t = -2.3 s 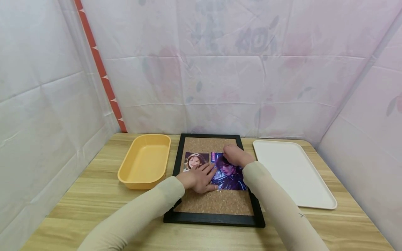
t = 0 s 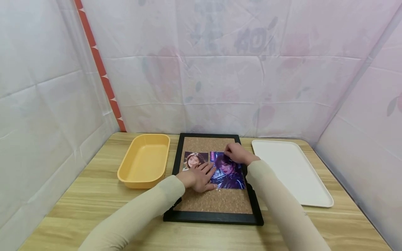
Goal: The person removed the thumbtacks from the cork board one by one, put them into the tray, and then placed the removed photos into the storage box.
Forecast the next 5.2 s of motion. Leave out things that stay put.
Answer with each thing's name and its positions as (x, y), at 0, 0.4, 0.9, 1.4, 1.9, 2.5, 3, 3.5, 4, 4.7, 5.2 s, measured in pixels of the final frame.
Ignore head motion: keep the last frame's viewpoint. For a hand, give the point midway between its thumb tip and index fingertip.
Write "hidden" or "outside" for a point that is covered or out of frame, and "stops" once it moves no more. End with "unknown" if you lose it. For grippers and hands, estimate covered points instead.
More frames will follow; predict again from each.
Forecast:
small metal thumbtack: (224, 153) (227, 151) (234, 151) (245, 151) (253, 153) (258, 156) (265, 159) (271, 162) (273, 165) hidden hidden
right hand: (229, 154) (232, 152) (239, 154) (250, 153) (258, 155) (264, 158) (271, 161) (278, 164) (281, 167) (282, 167) (270, 155)

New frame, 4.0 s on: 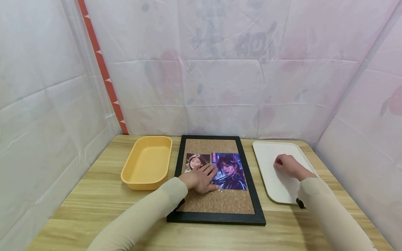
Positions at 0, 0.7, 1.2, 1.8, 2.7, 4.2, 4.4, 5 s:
right hand: (281, 167) (282, 167) (271, 156) (253, 154) (244, 154) (240, 154) (241, 154) (244, 162)

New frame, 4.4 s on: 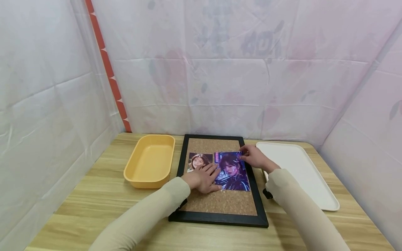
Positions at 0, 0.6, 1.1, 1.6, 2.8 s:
right hand: (244, 155) (247, 162) (248, 167) (249, 167) (248, 161)

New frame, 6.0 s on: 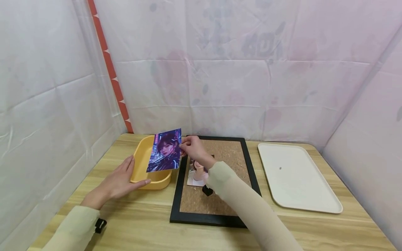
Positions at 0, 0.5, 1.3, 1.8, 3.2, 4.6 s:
purple cyberpunk portrait photo: (165, 151) (160, 153) (153, 159) (154, 161) (154, 166) (155, 166)
right hand: (182, 146) (176, 149) (168, 154) (168, 155) (167, 160) (207, 162)

